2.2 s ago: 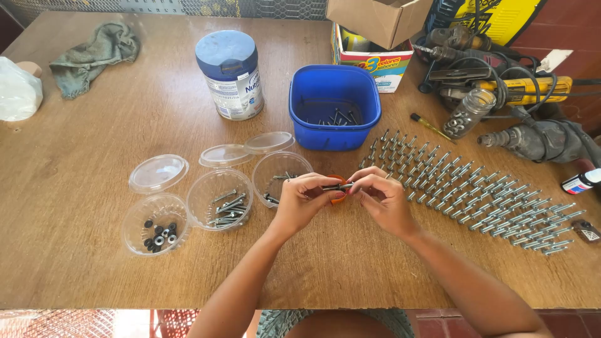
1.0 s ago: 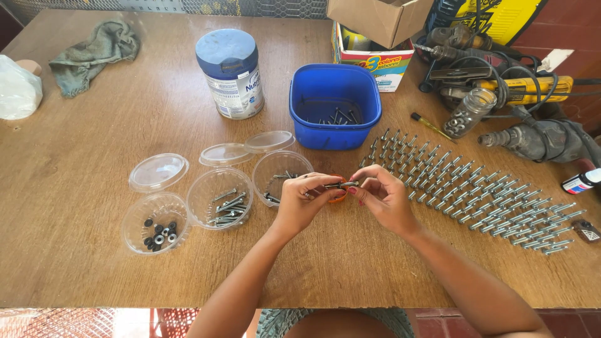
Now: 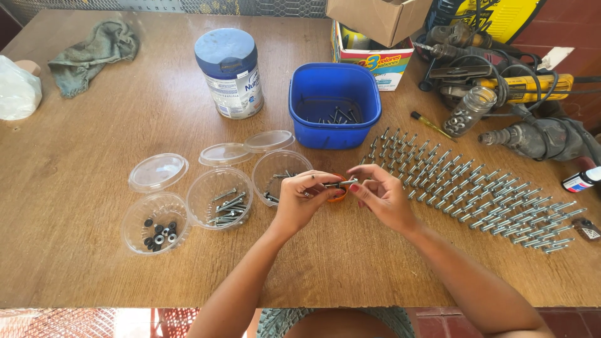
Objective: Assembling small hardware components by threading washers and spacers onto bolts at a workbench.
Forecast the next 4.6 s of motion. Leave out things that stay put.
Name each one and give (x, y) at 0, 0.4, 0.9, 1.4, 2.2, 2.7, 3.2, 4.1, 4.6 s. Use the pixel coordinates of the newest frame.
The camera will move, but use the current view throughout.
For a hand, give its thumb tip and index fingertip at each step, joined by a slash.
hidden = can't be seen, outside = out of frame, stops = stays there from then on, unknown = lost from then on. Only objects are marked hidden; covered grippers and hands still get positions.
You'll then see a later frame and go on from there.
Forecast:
right hand: (353, 185)/(350, 175) (356, 175)/(349, 192) (354, 188)/(353, 190) (358, 174)/(353, 199) (360, 174)/(350, 194) (352, 187)/(353, 181) (359, 177)/(351, 193) (362, 174)/(355, 196) (355, 183)/(356, 179)

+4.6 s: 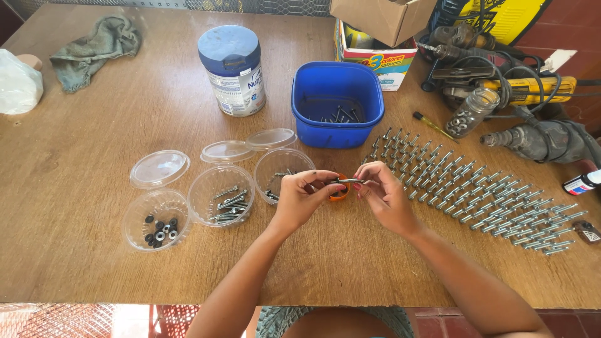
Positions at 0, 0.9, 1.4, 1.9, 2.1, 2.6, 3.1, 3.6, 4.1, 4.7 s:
silver bolt: (349, 181) (349, 180) (348, 181) (348, 181) (353, 192) (345, 182) (225, 208) hidden hidden hidden
black rubber washer: (336, 181) (335, 180) (336, 180) (334, 180) (328, 186) (205, 176) (141, 231) hidden hidden hidden
left hand: (342, 188)/(338, 177) (341, 185)/(338, 175) (341, 185)/(338, 174) (338, 183)/(334, 173) (329, 180)/(328, 174) (211, 181)/(204, 169) (144, 237)/(143, 222) (165, 216)/(163, 203) (266, 211)/(270, 199) (297, 132)/(299, 121)
right hand: (357, 183)/(358, 178) (355, 185)/(357, 171) (357, 181)/(354, 179) (361, 183)/(361, 183) (368, 187)/(365, 196) (358, 184)/(358, 188) (236, 206)/(235, 204) (229, 184)/(224, 178) (285, 185)/(285, 175) (300, 166)/(300, 150)

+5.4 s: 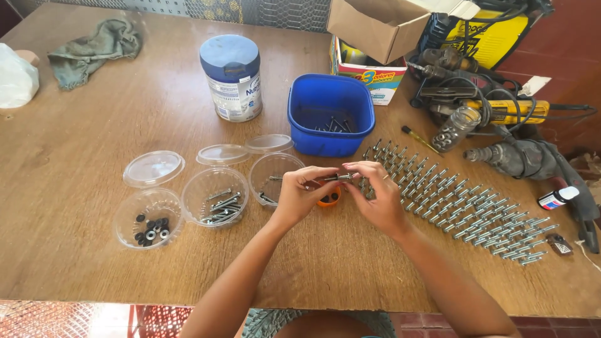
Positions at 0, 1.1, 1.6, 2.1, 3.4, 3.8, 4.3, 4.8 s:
black rubber washer: (348, 177) (347, 187) stops
left hand: (343, 184)/(340, 168) (346, 194)/(345, 182) stops
right hand: (346, 183)/(346, 168) (352, 191)/(352, 182) (359, 182)/(352, 197) (354, 194)/(353, 176) (359, 181)/(352, 193) (355, 193)/(353, 183) (373, 177)/(355, 174) (357, 187)/(351, 188)

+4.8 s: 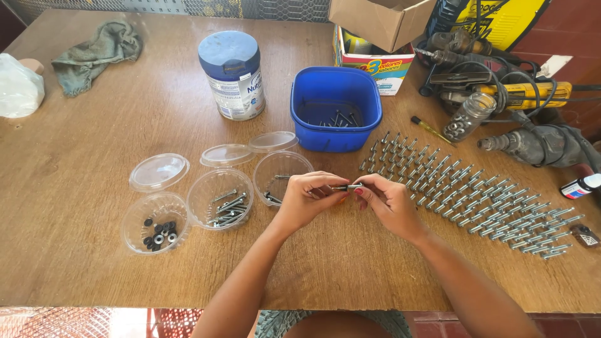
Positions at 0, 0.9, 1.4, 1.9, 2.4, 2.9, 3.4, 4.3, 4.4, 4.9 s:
right hand: (360, 186)/(354, 188) (363, 181)/(357, 195) (364, 180)/(356, 177) (358, 186)/(355, 178) (368, 179)/(357, 198) (356, 191)/(359, 184) (372, 177)/(360, 188) (366, 179)/(358, 200) (365, 179)/(360, 201) (358, 191)/(362, 185)

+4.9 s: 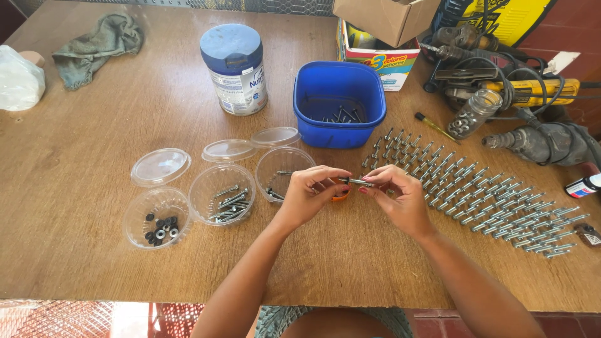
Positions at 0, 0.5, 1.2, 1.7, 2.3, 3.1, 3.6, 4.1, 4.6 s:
black rubber washer: (347, 180) (346, 180) (347, 180) (346, 179) (345, 179) (344, 176) (343, 175) (344, 176) (331, 167)
left hand: (349, 187)/(350, 175) (349, 187)/(351, 176) (349, 187)/(350, 175) (347, 186)/(348, 173) (347, 186)/(349, 173) (345, 185)/(345, 172) (346, 183)/(344, 170) (344, 184)/(342, 172) (331, 173)/(329, 161)
right hand: (362, 188)/(366, 182) (369, 175)/(361, 194) (372, 173)/(365, 198) (365, 184)/(368, 179) (369, 182)/(365, 178) (370, 180)/(364, 172) (370, 179)/(364, 173) (374, 181)/(374, 175) (372, 181)/(372, 180)

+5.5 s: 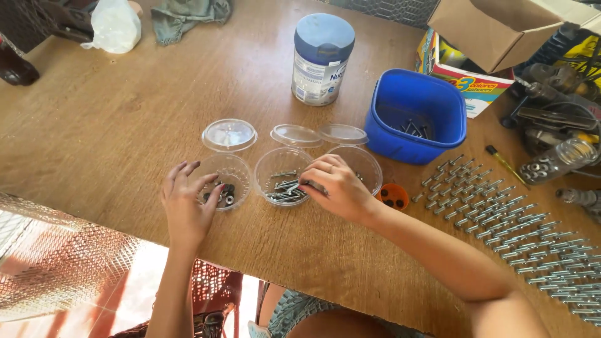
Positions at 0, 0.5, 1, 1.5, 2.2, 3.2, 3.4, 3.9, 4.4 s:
silver bolt with black washer: (346, 169) (346, 169) (378, 173) (419, 179) (427, 193) (430, 197) (429, 200) (428, 194) (431, 202)
left hand: (218, 188)/(215, 179) (262, 172)/(258, 160) (345, 177)/(347, 161) (418, 177)/(417, 185) (420, 188)/(424, 195) (425, 193)/(428, 200) (427, 194)/(430, 201) (422, 189)/(426, 197) (430, 197)/(433, 204)
right hand: (302, 185)/(301, 181) (355, 173)/(349, 167) (345, 171)/(342, 168) (437, 185)/(434, 176) (441, 204)/(446, 189) (446, 202)/(445, 195) (451, 197)/(441, 211) (442, 204)/(447, 192) (455, 196)/(444, 213)

